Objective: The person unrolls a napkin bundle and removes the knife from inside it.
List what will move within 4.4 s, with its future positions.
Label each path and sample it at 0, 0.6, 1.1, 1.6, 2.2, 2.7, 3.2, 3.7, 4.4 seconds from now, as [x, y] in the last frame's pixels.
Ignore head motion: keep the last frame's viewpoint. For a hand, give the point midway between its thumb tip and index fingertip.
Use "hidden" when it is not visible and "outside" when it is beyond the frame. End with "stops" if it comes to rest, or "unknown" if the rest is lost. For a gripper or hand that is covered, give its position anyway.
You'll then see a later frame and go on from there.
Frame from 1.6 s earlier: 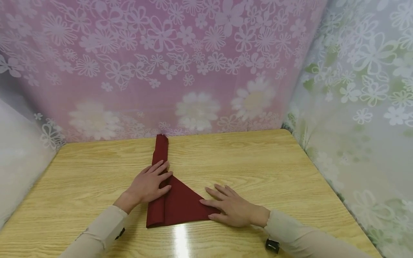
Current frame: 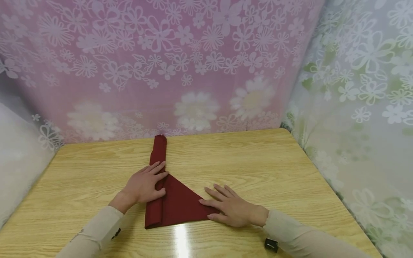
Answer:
dark red cloth napkin: [170, 199] [169, 197] [166, 197] [165, 196] [162, 195] stops
left hand: [171, 180] [166, 180] [161, 179] [158, 179] [152, 179] [143, 182] [145, 179] [154, 180] [161, 180]

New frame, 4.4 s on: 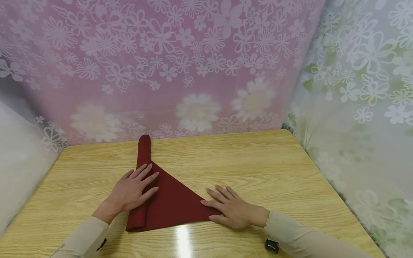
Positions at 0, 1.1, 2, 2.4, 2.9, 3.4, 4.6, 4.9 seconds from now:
dark red cloth napkin: [161, 196] [160, 196] [159, 196] [158, 196] [156, 196] [154, 196] [151, 196] [150, 196]
left hand: [163, 181] [157, 181] [151, 181] [149, 181] [145, 180] [142, 183] stops

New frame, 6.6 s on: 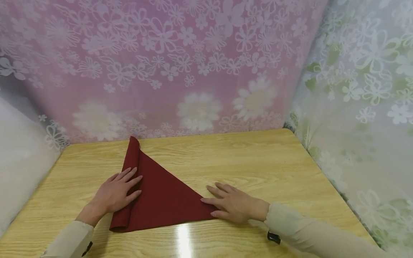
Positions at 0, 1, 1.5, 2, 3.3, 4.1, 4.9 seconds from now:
left hand: [147, 184] [143, 183] [141, 183] [140, 185] [132, 187] [125, 188] unknown

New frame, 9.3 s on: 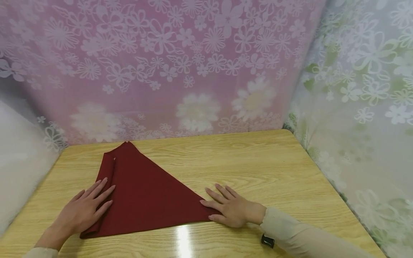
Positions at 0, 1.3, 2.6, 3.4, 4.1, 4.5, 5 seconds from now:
dark red cloth napkin: [139, 199] [173, 190] [196, 186] stops

